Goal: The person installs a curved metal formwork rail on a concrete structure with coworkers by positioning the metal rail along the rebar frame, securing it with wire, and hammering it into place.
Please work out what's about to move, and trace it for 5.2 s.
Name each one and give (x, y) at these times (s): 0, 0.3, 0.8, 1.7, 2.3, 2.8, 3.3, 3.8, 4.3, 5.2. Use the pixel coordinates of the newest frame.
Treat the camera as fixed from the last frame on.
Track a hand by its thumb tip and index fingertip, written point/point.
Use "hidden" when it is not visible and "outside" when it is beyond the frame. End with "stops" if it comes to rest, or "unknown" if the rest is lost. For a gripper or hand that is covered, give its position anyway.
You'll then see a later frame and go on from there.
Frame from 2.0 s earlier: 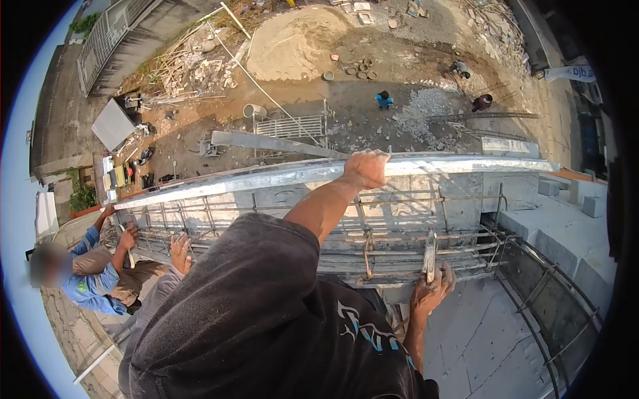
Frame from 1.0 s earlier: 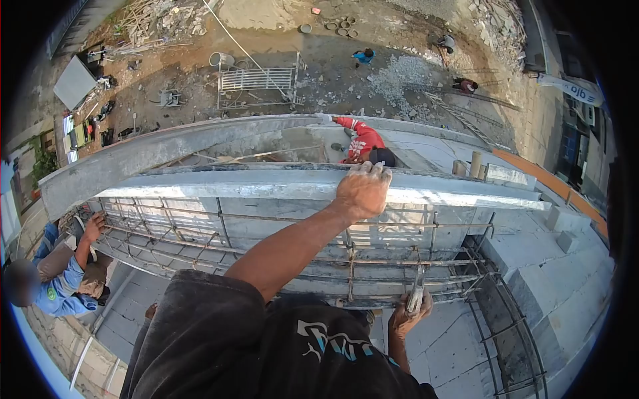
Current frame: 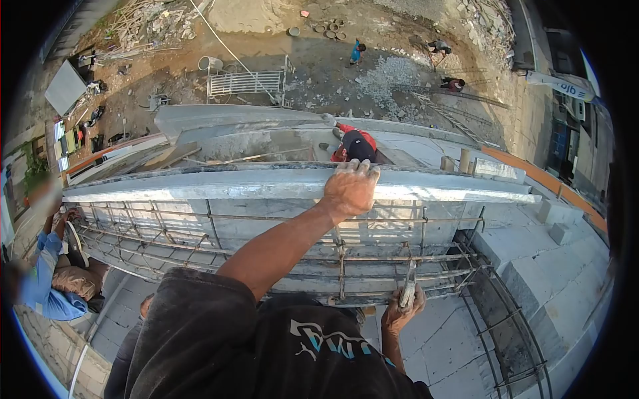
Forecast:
long silver metal rail: (292, 184) (294, 183) (290, 182) (276, 180) (260, 173) (263, 176) stops
claw hammer: (408, 285) (407, 286) (411, 285) (410, 285) (407, 292) (410, 286) (412, 274) stops
left hand: (368, 193)/(372, 166) (368, 191)/(373, 168) (366, 192)/(370, 175) (362, 197)/(366, 182) stops
right hand: (397, 292)/(414, 285) (397, 293)/(410, 287) (398, 291)/(412, 287) (401, 288)/(412, 285) (399, 292)/(418, 302) (403, 287)/(412, 292) (402, 285)/(413, 281) stops

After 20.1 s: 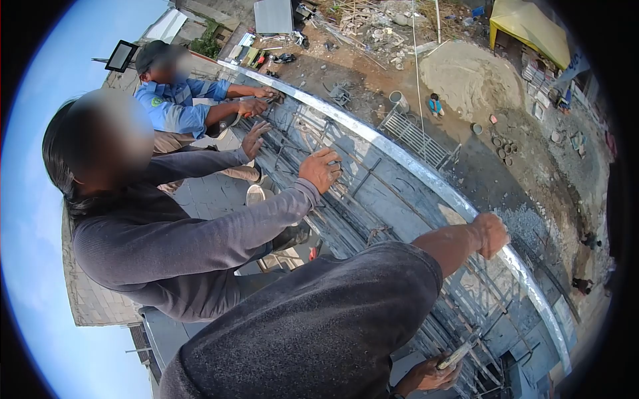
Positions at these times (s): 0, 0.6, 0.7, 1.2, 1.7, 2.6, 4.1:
long silver metal rail: (437, 184) (438, 183) (438, 183) (440, 183) (444, 189) (440, 186) (478, 220)
claw hammer: (456, 355) (456, 354) (456, 354) (454, 355) (456, 352) (457, 351) (450, 338)
left hand: (489, 247)/(494, 243) (489, 248)/(492, 243) (490, 247)/(493, 243) (489, 248)/(493, 243) (490, 252)/(495, 242) (490, 248)/(495, 241) (496, 257)/(508, 240)
right hand: (449, 354)/(455, 361) (449, 356)/(454, 362) (448, 355)/(453, 362) (447, 354)/(455, 360) (448, 354)/(459, 358) (446, 356)/(456, 359) (436, 355)/(452, 356)

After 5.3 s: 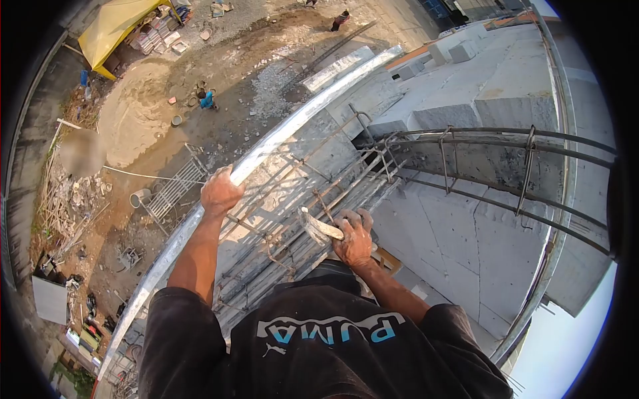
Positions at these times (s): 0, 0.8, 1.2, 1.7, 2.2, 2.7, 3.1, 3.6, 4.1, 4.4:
long silver metal rail: (204, 208) (206, 208) (209, 207) (207, 208) (205, 207) (192, 215) (182, 234) (177, 242) (172, 252) (168, 255)
claw hammer: (321, 226) (318, 227) (317, 225) (316, 224) (317, 224) (317, 224) (318, 224) (318, 224) (322, 220) (327, 215)
left hand: (242, 184)/(228, 166) (242, 183)/(229, 166) (244, 185)/(230, 166) (244, 184)/(231, 167) (243, 184)/(231, 164) (230, 197)/(218, 171) (223, 210)/(202, 186) (221, 213)/(200, 190) (210, 215)/(202, 198) (208, 216)/(206, 205)

